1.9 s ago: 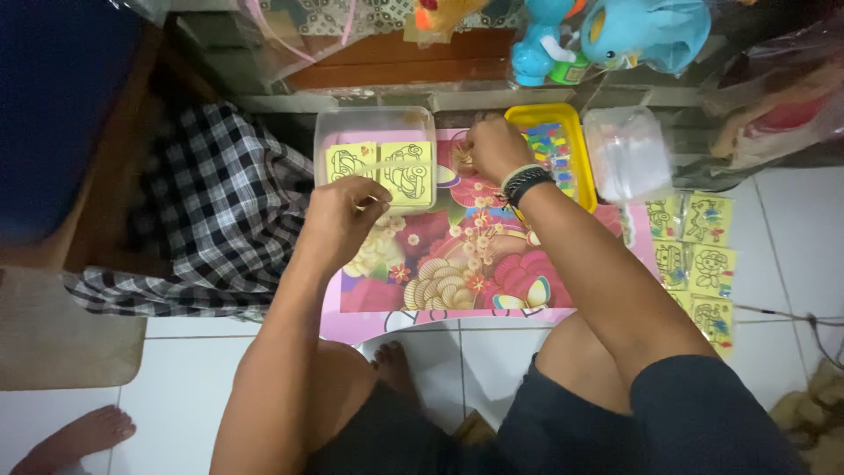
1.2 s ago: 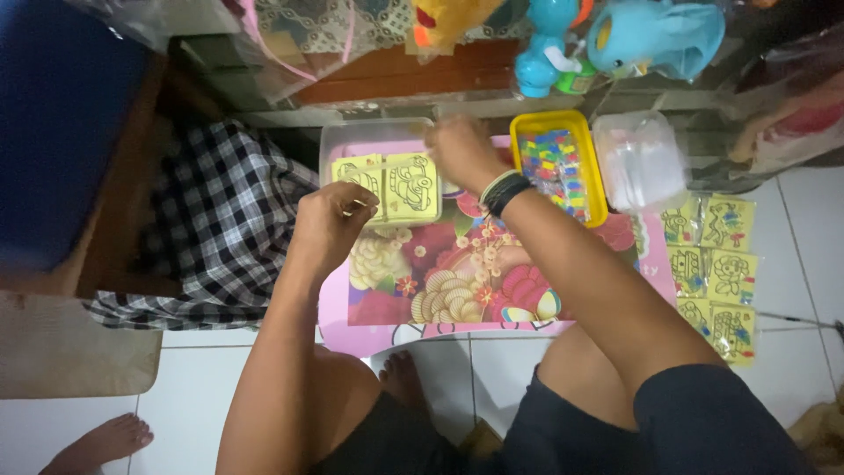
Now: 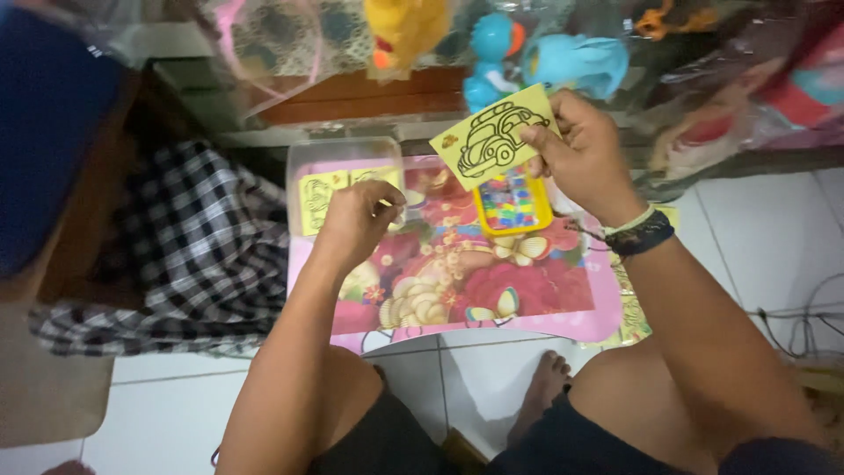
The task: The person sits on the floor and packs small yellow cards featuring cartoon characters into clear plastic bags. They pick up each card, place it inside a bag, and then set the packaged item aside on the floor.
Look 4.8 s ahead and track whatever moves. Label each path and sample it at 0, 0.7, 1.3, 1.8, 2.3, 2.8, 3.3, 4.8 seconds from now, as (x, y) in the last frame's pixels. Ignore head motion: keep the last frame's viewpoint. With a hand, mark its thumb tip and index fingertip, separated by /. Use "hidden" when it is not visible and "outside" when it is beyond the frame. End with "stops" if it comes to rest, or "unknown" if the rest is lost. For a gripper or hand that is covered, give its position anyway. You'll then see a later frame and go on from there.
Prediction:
yellow card with jeep drawing: (496, 137) (519, 164) (511, 183) (495, 198) (477, 233) (486, 229) (450, 213) (462, 218)
clear plastic bag: (400, 208) (461, 203) (463, 212) (465, 216) (463, 224) (472, 219) (442, 204) (466, 211)
small packet of colored pieces: hidden hidden hidden hidden hidden hidden (500, 194) (505, 213)
left hand: (392, 213)/(400, 204) (464, 212)/(468, 159) (463, 216)/(461, 172) (474, 229)/(463, 171) (465, 223)/(454, 162) (471, 241)/(463, 177) (432, 224)/(424, 178) (447, 233)/(449, 189)
right hand: (523, 126)/(529, 124) (536, 164)/(535, 159) (525, 175)/(522, 173) (511, 178)/(506, 182) (476, 221)/(473, 207) (488, 203)/(496, 195) (509, 204)/(503, 196) (509, 202)/(507, 203)

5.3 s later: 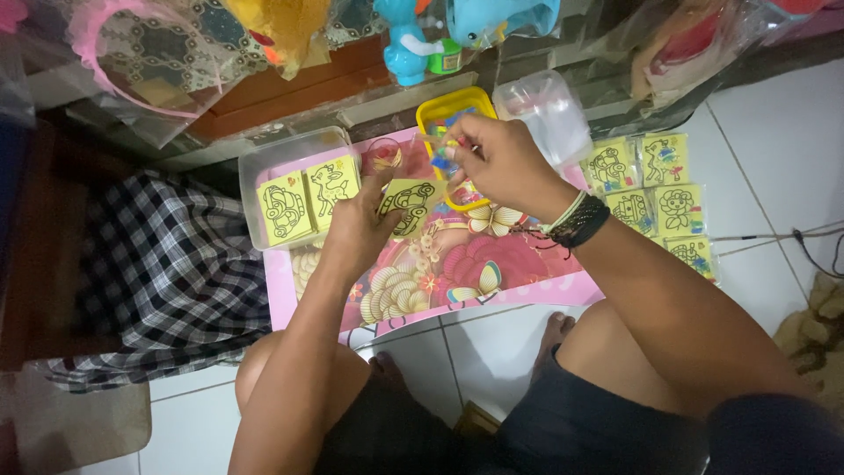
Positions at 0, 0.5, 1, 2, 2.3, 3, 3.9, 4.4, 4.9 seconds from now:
yellow card with jeep drawing: (406, 206) (417, 212) (423, 211) (383, 161) (329, 140) (292, 139) (281, 140) stops
clear plastic bag: (410, 195) (420, 202) (428, 199) (395, 154) (342, 131) (304, 128) (292, 128) stops
small packet of colored pieces: (446, 156) (434, 191) (440, 211) (377, 183) (323, 168) (281, 167) (266, 167) stops
left hand: (402, 219)/(396, 174) (411, 221)/(407, 178) (416, 220)/(408, 182) (390, 183)/(333, 132) (338, 168)/(264, 124) (296, 164)/(230, 122) (285, 167)/(219, 123) (287, 165)/(221, 121) (290, 166)/(236, 129)
right hand: (451, 151)/(445, 146) (443, 180)/(433, 167) (436, 173)/(434, 169) (433, 157)/(432, 157) (457, 109)/(453, 99) (380, 158)/(383, 150) (369, 156)/(379, 155) (376, 146)/(373, 151) (377, 139)/(377, 136)

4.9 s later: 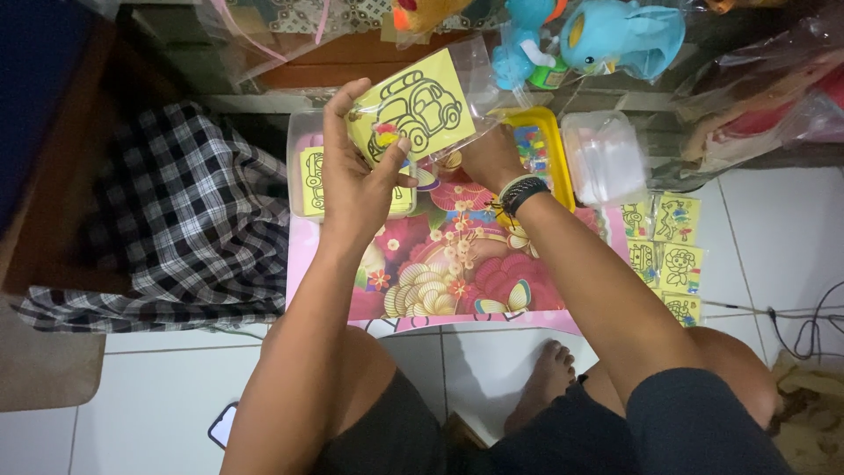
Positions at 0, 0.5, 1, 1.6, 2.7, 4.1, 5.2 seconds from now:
yellow card with jeep drawing: (411, 111) (420, 114) (484, 149) (510, 168) (517, 174) (518, 181) (509, 182)
clear plastic bag: (427, 104) (436, 108) (502, 145) (527, 167) (532, 171) (533, 177) (526, 178)
small packet of colored pieces: (388, 136) (397, 136) (460, 165) (485, 189) (490, 198) (493, 200) (501, 205)
thin wooden stick: hidden (534, 135) (577, 135) (552, 158) hidden hidden hidden
left hand: (405, 141)/(368, 88) (414, 142)/(381, 91) (475, 172)/(448, 123) (490, 190)/(465, 125) (481, 190)/(475, 132) (477, 192)/(485, 135) (466, 187)/(472, 136)
right hand: (453, 134)/(452, 132) (546, 128)/(545, 124) (611, 127)/(612, 122) (547, 171)/(556, 158) (545, 165)/(553, 156) (561, 157)/(563, 157) (573, 166)/(571, 171)

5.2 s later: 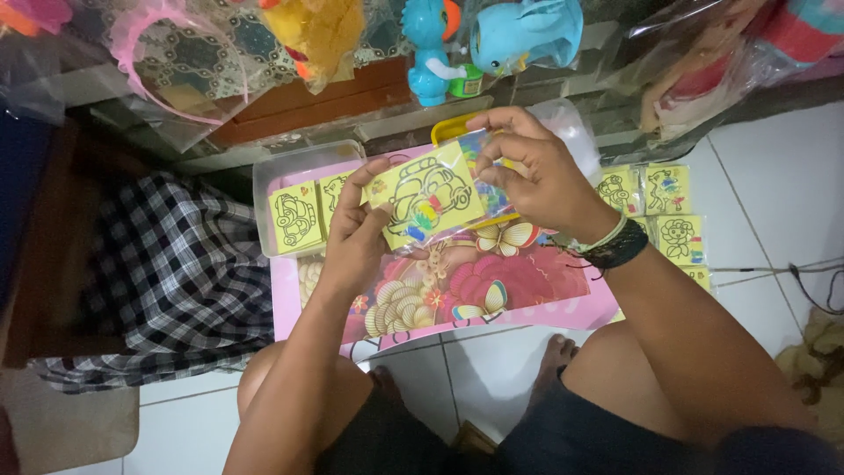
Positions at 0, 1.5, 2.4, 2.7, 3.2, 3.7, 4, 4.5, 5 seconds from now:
yellow card with jeep drawing: (425, 197) (422, 203) (407, 175) (440, 233) (436, 225) (417, 218) (416, 220) (430, 215) (482, 224)
clear plastic bag: (440, 190) (438, 198) (417, 173) (434, 217) (433, 210) (410, 199) (409, 201) (430, 212) (483, 222)
small packet of colored pieces: (422, 219) (432, 227) (422, 202) (463, 235) (458, 226) (439, 216) (438, 221) (452, 217) (509, 229)
left hand: (389, 208)/(385, 160) (402, 210)/(378, 163) (403, 200)/(329, 146) (424, 210)/(392, 155) (400, 199)/(377, 155) (399, 200)/(403, 175) (398, 207)/(397, 179) (409, 213)/(407, 197) (458, 219)/(459, 205)
right hand: (479, 171)/(478, 176) (446, 195)/(443, 191) (455, 156)/(450, 153) (449, 201)/(440, 200) (449, 178)/(442, 189) (448, 171)/(454, 143) (430, 195)/(423, 169) (449, 197)/(447, 189) (505, 200)/(509, 190)

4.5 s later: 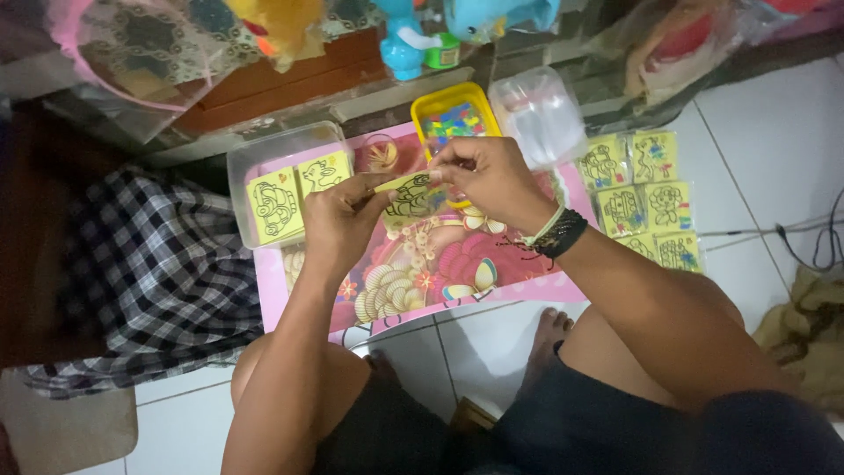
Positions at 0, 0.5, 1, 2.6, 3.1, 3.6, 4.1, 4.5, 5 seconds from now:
yellow card with jeep drawing: (414, 195) (468, 202) (663, 162) (646, 159) (651, 161) hidden hidden hidden hidden
clear plastic bag: (414, 193) (469, 199) (666, 160) (646, 158) (651, 160) hidden hidden hidden hidden
small packet of colored pieces: (437, 197) (495, 206) (700, 168) (659, 164) hidden hidden hidden hidden hidden
clear plastic bag: hidden hidden hidden hidden hidden hidden hidden (530, 150) (516, 102)
left hand: (392, 195)/(389, 178) (442, 198)/(443, 183) (515, 171)/(517, 166) (535, 307)/(542, 305) (406, 165)/(406, 162) (383, 199)/(385, 187) (331, 235)/(337, 222) (354, 211)/(358, 199) (371, 200)/(368, 176)
right hand: (432, 176)/(430, 167) (490, 176)/(493, 165) (695, 147)/(701, 150) (660, 147)/(675, 161) (667, 166)/(677, 162) (549, 136)/(555, 129) (539, 140)/(533, 140) (528, 154)/(524, 146) (523, 125)/(541, 119)

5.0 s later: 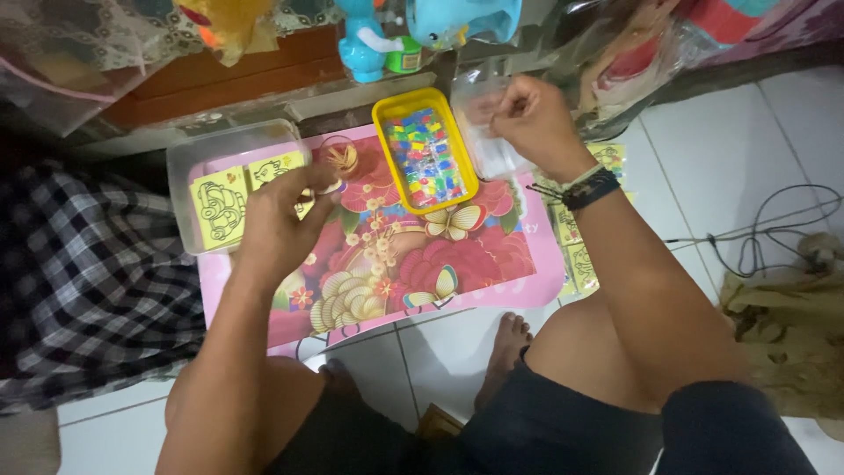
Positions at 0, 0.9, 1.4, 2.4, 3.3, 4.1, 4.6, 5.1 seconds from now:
clear plastic bag: (483, 103) (371, 207) (383, 223) (350, 219) (266, 224) (106, 259) (137, 251) (342, 220)
yellow card with car drawing: (220, 207) (220, 207) (220, 207) (220, 207) (220, 207) (224, 209) (222, 173) (347, 135)
left hand: (335, 198)/(331, 172) (379, 218)/(378, 207) (379, 228)/(355, 149) (334, 240)/(339, 232) (254, 233)/(262, 224) (120, 283)/(117, 273) (151, 275)/(152, 262) (325, 233)/(329, 225)
right hand: (489, 126)/(507, 120) (395, 195)/(390, 165) (397, 222)/(399, 219) (430, 183)/(426, 181) (416, 165)/(410, 156) (244, 217)/(241, 173) (257, 162)/(263, 151) (399, 127)/(408, 128)

